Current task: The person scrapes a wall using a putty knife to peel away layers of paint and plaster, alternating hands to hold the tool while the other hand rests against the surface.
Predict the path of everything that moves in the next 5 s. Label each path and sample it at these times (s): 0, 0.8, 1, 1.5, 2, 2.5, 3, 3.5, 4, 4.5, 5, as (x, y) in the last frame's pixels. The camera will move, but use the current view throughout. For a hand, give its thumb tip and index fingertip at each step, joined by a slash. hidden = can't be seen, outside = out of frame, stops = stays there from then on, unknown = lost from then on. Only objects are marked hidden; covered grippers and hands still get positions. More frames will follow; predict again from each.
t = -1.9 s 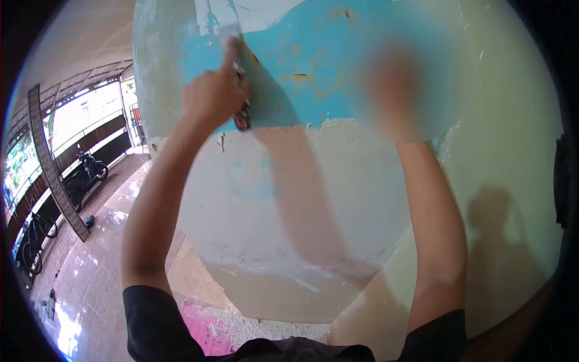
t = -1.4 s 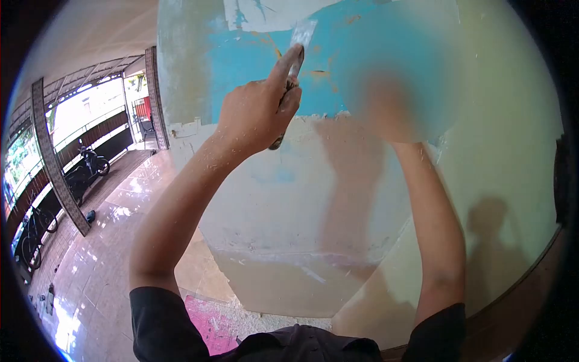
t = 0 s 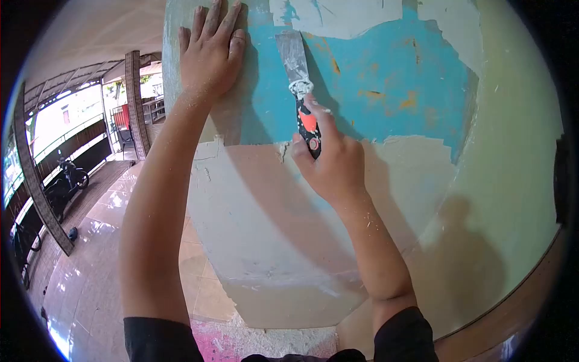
putty knife with black and orange handle: (300, 88) (284, 84) (282, 74) (285, 58) (285, 48) (284, 36) (296, 63) (311, 72) (277, 64) (256, 36) (273, 30)
left hand: (239, 33)/(241, 4) (230, 45)/(230, 14) (231, 47)/(230, 15) (231, 47)/(229, 14) (230, 46)/(228, 14) (230, 45)/(228, 14) (229, 60)/(224, 27) (239, 86)/(221, 50) (282, 102)/(256, 54) (260, 69)/(252, 28) (280, 56)/(272, 16)
right hand: (300, 146)/(309, 104) (279, 129)/(292, 93) (278, 124)/(292, 89) (283, 109)/(297, 74) (285, 93)/(299, 64) (282, 75)/(299, 47) (301, 116)/(313, 78) (322, 128)/(332, 86) (285, 147)/(294, 85) (420, 69)/(434, 52) (421, 75)/(433, 56)

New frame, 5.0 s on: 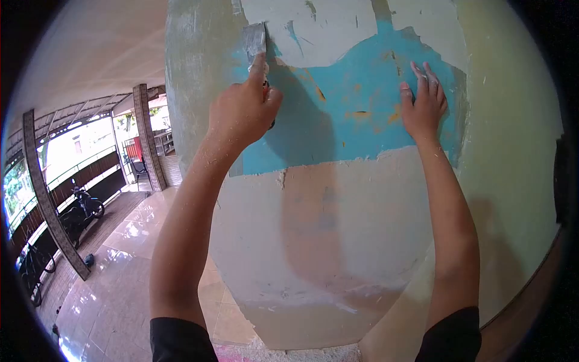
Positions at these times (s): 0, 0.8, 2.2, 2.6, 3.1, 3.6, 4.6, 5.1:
putty knife with black and orange handle: (260, 70) (262, 68) (250, 64) (245, 63) (249, 59) (245, 48) (250, 75) (270, 149)
left hand: (268, 93)/(257, 56) (268, 90)/(258, 54) (254, 81)/(248, 53) (250, 72)/(245, 48) (254, 69)/(247, 44) (251, 53)/(244, 30) (257, 92)/(245, 53) (275, 171)/(267, 126)

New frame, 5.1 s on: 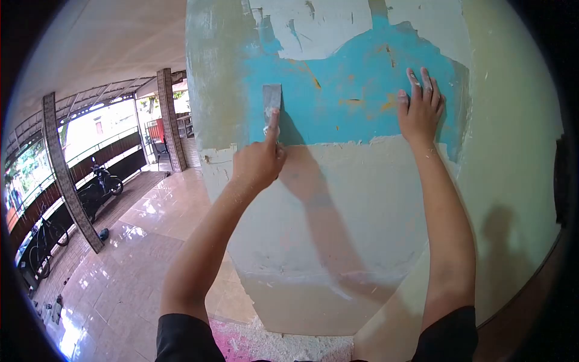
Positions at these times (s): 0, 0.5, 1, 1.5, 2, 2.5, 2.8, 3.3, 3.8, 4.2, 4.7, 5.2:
putty knife with black and orange handle: (272, 129) (271, 95) (274, 99) (271, 98) (275, 120) (276, 145) (275, 149) (300, 151) (343, 124) (380, 99) (372, 83) (366, 87)
left hand: (276, 148)/(270, 109) (274, 109)/(273, 79) (278, 113)/(273, 80) (274, 116)/(270, 80) (280, 142)/(274, 101) (278, 167)/(275, 124) (275, 172)/(273, 128) (306, 160)/(298, 122) (342, 139)/(340, 103) (263, 96)/(264, 68) unknown

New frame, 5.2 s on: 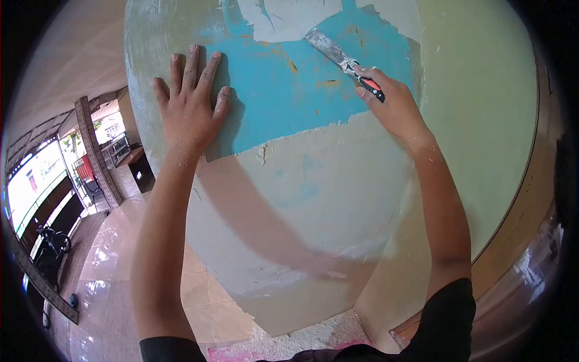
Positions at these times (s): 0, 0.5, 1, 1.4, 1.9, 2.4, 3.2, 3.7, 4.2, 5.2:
putty knife with black and orange handle: (349, 66) (348, 66) (346, 63) (323, 77) (306, 80) (285, 82) (268, 69) (265, 47) (282, 77) (365, 139)
right hand: (362, 91)/(362, 73) (360, 93)/(361, 74) (357, 98)/(360, 75) (331, 117)/(336, 85) (310, 122)/(316, 86) (289, 127)/(296, 94) (276, 110)/(280, 78) (275, 83)/(274, 50) (298, 118)/(294, 84) (366, 167)/(373, 145)

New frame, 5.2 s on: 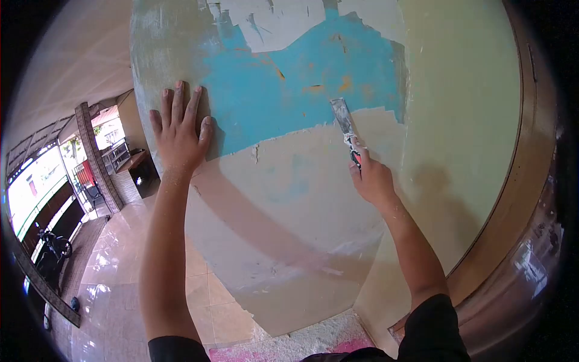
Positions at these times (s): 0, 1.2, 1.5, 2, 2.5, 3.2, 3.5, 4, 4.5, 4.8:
putty knife with black and orange handle: (351, 139) (380, 92) (374, 59) (372, 48) (371, 45) (378, 42) (378, 42) (379, 42) (357, 57) (353, 58)
left hand: (203, 118)/(197, 88) (316, 77)/(316, 47) (320, 64)/(323, 34) (307, 44)/(311, 18) (296, 37)/(297, 10) unknown
right hand: (352, 165)/(358, 144) (381, 114)/(384, 93) (378, 81)/(377, 61) (377, 68)/(375, 51) (375, 65)/(373, 49) (386, 59)/(381, 43) (386, 57)/(381, 41) (386, 61)/(381, 42) (358, 83)/(360, 59) (353, 81)/(357, 61)

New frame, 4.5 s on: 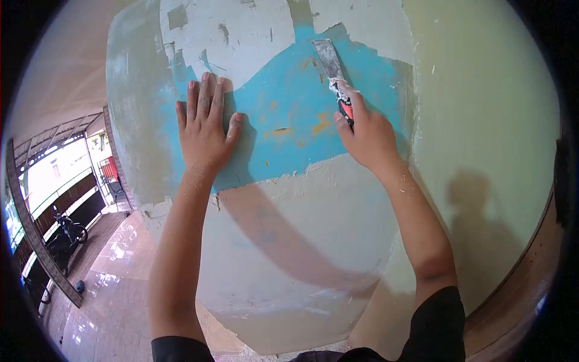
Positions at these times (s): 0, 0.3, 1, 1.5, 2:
putty knife with black and orange handle: (338, 86) (331, 89) (315, 104) (285, 94) (171, 106)
left hand: (232, 113)/(220, 78) (231, 128)/(218, 93) (290, 141)/(270, 108) (294, 126)/(279, 98) (181, 129)/(165, 97)
right hand: (339, 122)/(344, 89) (330, 121)/(338, 92) (316, 142)/(325, 101) (312, 161)/(297, 101) (328, 63)/(330, 38)

